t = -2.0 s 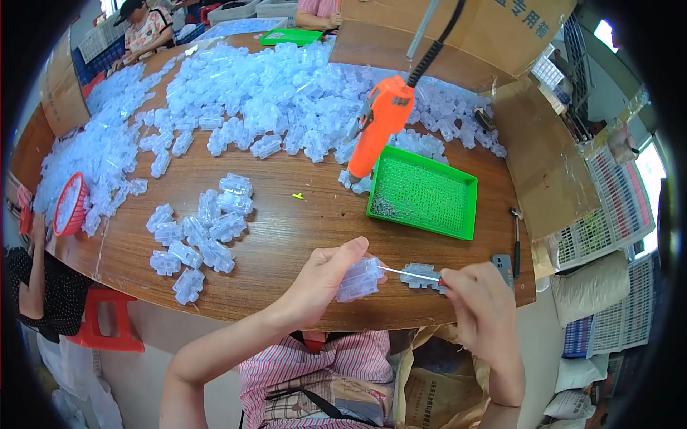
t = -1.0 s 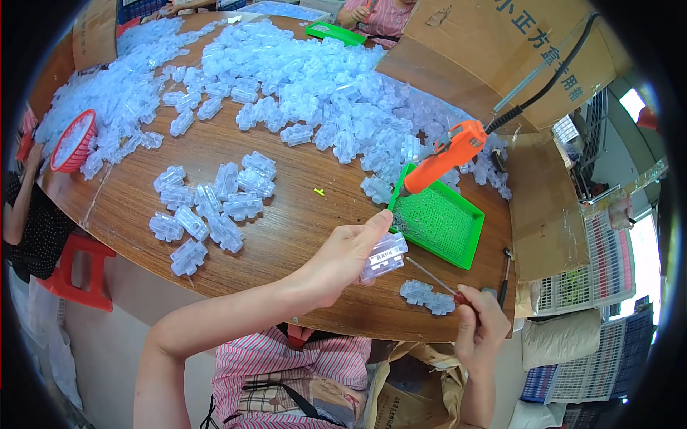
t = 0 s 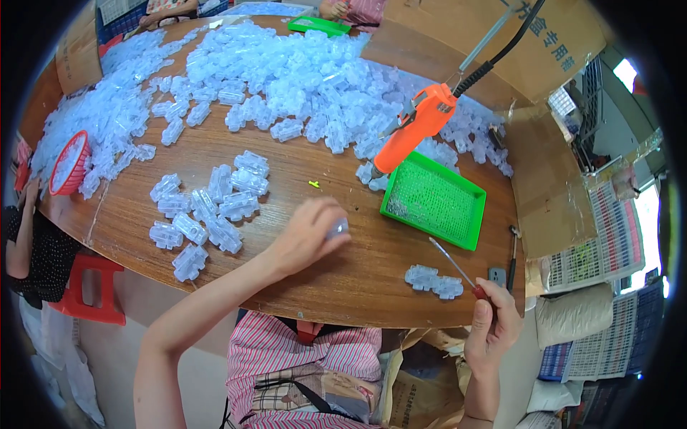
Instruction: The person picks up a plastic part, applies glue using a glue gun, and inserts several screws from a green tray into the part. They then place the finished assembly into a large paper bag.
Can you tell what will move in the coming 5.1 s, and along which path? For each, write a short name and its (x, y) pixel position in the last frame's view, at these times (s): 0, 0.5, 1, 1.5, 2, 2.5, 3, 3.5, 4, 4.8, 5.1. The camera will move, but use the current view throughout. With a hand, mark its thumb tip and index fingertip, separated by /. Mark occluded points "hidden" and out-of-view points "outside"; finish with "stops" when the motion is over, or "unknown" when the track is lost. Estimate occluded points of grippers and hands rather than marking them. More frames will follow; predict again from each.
orange electric screwdriver: (416, 128) (416, 128) (416, 128) (416, 128) (416, 128) (416, 128) (416, 128) (416, 107) (416, 155) (394, 246) (394, 261)
small red-handled screwdriver: (470, 283) (489, 276) (474, 266) (467, 268) stops
clear plastic part: (336, 226) (315, 224) (294, 280) (309, 273) (304, 273) (309, 276) stops
left hand: (343, 242)/(341, 218) (309, 194)/(321, 198) (293, 260)/(306, 262) (309, 272)/(303, 256) (315, 295)/(303, 252) (310, 289)/(307, 266) (311, 291)/(308, 266) (306, 290)/(310, 269) (307, 288)/(310, 268) (302, 291)/(303, 275) (302, 291)/(304, 274)
right hand: (478, 296)/(480, 278) (500, 288)/(495, 279) (476, 269)/(478, 265) (343, 242)/(346, 238) (333, 245)/(335, 243) (325, 272)/(324, 266) (326, 267)/(328, 259) (399, 115)/(404, 103) (445, 158)/(408, 118) (398, 258)/(335, 221) (391, 285)/(329, 237)

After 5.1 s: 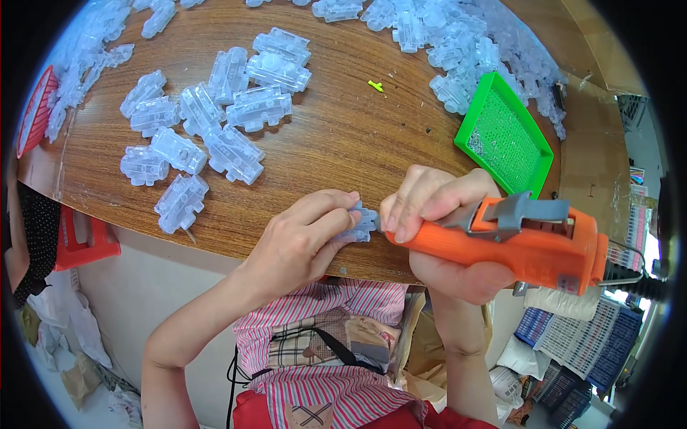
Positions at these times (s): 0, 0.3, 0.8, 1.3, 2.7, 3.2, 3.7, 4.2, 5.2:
orange electric screwdriver: (499, 241) (494, 239) (485, 103) (532, 38) (544, 171) (488, 319) (473, 337) (483, 322) (526, 284)
clear plastic part: (357, 223) (352, 224) (367, 229) (445, 334) hidden hidden hidden hidden hidden
clear plastic part: (480, 234) (480, 234) (480, 234) (480, 234) (334, 271) (336, 270) (338, 268) (331, 257) (341, 239)
left hand: (346, 239)/(352, 217) (344, 241)/(350, 220) (352, 240)/(366, 182) (464, 251)/(497, 210) (334, 293)/(338, 242) (334, 288)/(330, 251) (336, 290)/(335, 250) (339, 275)/(322, 238) (350, 263)/(324, 220)
right hand: (522, 303)/(437, 195) (497, 308)/(398, 186) (460, 188)/(502, 112) (444, 332)/(450, 320) (574, 166)/(517, 130) (493, 386)/(425, 293) (448, 400)/(395, 309) (393, 336)/(403, 317) (543, 382)/(487, 280)

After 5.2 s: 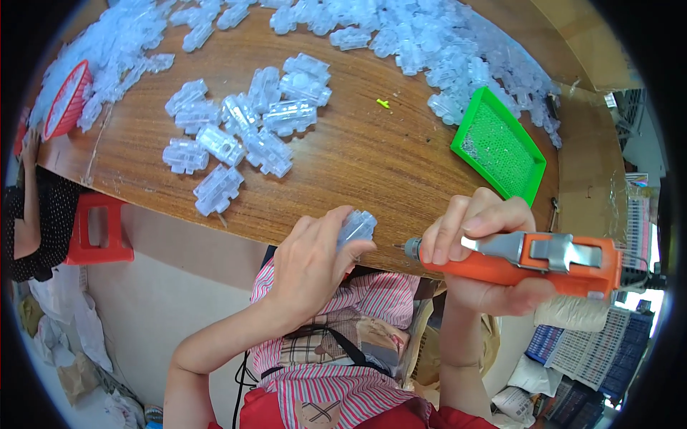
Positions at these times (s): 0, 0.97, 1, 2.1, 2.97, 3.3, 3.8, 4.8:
orange electric screwdriver: (523, 261) (481, 299) (482, 298) (444, 118) (502, 28) (502, 28) (523, 136) (482, 297)
clear plastic part: (356, 228) (356, 242) (356, 241) (385, 235) hidden hidden hidden hidden
clear plastic part: (502, 245) (502, 245) (502, 245) (502, 245) (495, 249) (389, 245) (356, 253) (355, 250)
left hand: (365, 250)/(342, 211) (353, 243)/(337, 251) (353, 243)/(337, 251) (380, 231)/(365, 234) (480, 261)/(493, 235) (384, 268)/(383, 230) (352, 270)/(357, 237) (353, 268)/(355, 236)
right hand: (548, 319)/(475, 224) (452, 306)/(424, 262) (458, 313)/(423, 263) (473, 167)/(472, 113) (491, 304)/(497, 295) (536, 170)/(567, 149) (529, 127)/(500, 90) (455, 342)/(407, 264)

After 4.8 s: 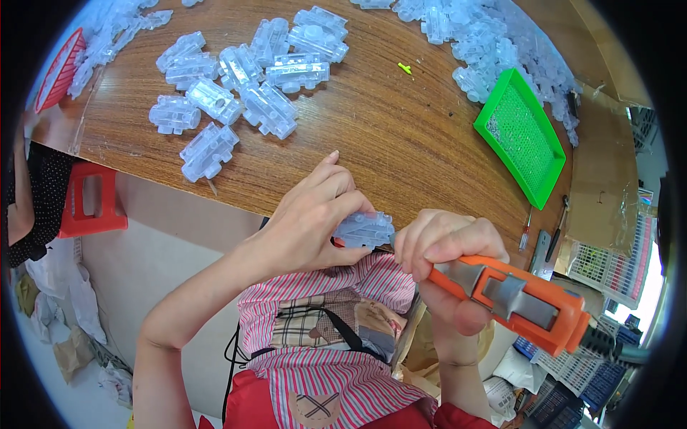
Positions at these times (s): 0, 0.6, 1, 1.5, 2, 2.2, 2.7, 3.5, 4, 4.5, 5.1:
orange electric screwdriver: (502, 297) (527, 277) (512, 269) (499, 278) (519, 277) (509, 277) (496, 284) (587, 106) stops
clear plastic part: (364, 228) (370, 214) (371, 216) (373, 213) (372, 211) (373, 210) (372, 207) hidden hidden hidden hidden
clear plastic part: (270, 112) (270, 112) (270, 112) (270, 112) (270, 112) (270, 112) (270, 112) (270, 112) (270, 112) (270, 112) (362, 137)
left hand: (359, 248)/(365, 213) (367, 219)/(351, 188) (364, 217)/(337, 205) (367, 212)/(341, 213) (368, 212)/(350, 236) (371, 212)/(350, 234) (369, 209)/(350, 225) (444, 293)/(443, 285) unknown
right hand: (477, 352)/(431, 254) (534, 340)/(479, 229) (526, 319)/(453, 222) (476, 321)/(425, 207) (519, 333)/(462, 232) (493, 314)/(442, 236) (433, 292)/(403, 236) (458, 281)/(463, 265) (437, 284)/(443, 279) (278, 151)/(295, 109) (364, 168)/(383, 118)

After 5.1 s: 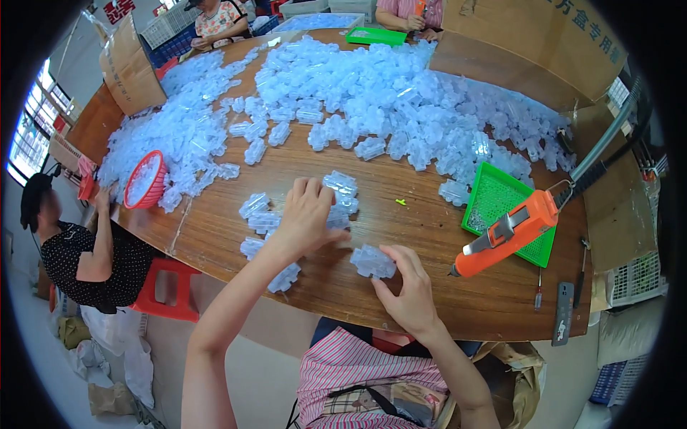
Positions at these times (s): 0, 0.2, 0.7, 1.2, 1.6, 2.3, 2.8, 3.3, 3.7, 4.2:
clear plastic part: (372, 262) (404, 271) (455, 273) (461, 270) stops
clear plastic part: (337, 219) (337, 221) (423, 266) (425, 263) (425, 263) (425, 263) (421, 263) (428, 261) stops
clear plastic part: (343, 201) (343, 201) (343, 201) (340, 208) (406, 238) (485, 281) (484, 275) (492, 272) stops
clear plastic part: (340, 183) (340, 183) (340, 183) (340, 183) (340, 183) (340, 183) (340, 183) (339, 189) (390, 217) (519, 273)
left hand: (340, 233)/(331, 202) (335, 238)/(327, 209) (419, 280)/(426, 251) (329, 214)/(331, 190) (399, 246)/(395, 245) (434, 291)/(443, 255) (419, 282)/(422, 247) (330, 201)/(341, 169) (376, 236)/(390, 187) (419, 286)/(433, 228)
right hand: (378, 281)/(384, 247) (408, 291)/(414, 259) (459, 292)/(465, 258) (470, 271)/(484, 239) (465, 274)/(483, 251) (488, 293)/(494, 276) (493, 280)/(494, 263) (492, 299)/(494, 285) (448, 364)/(441, 346) (528, 277)/(534, 268)

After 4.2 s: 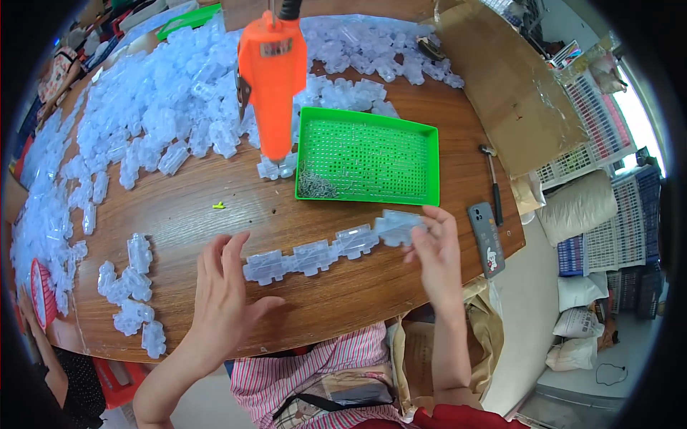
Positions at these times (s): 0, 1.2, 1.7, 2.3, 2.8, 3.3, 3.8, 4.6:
clear plastic part: (140, 252) (163, 252) (223, 275) stops
bunch of small screws: hidden hidden hidden hidden (315, 189) (311, 184) (329, 207) (346, 281)
left hand: (272, 296)/(243, 232) (173, 260)/(152, 224) (227, 284)/(225, 256) (248, 258)/(249, 228) (299, 170)/(306, 136) (302, 163)/(302, 142) (308, 166)/(350, 152) (337, 239)/(351, 244)
right hand: (415, 226)/(421, 209) (393, 233)/(396, 208) (418, 214)/(422, 193) (416, 164)/(420, 144) (323, 191)/(312, 179) (326, 181)/(321, 179) (332, 207)/(328, 202) (426, 210)/(416, 202)

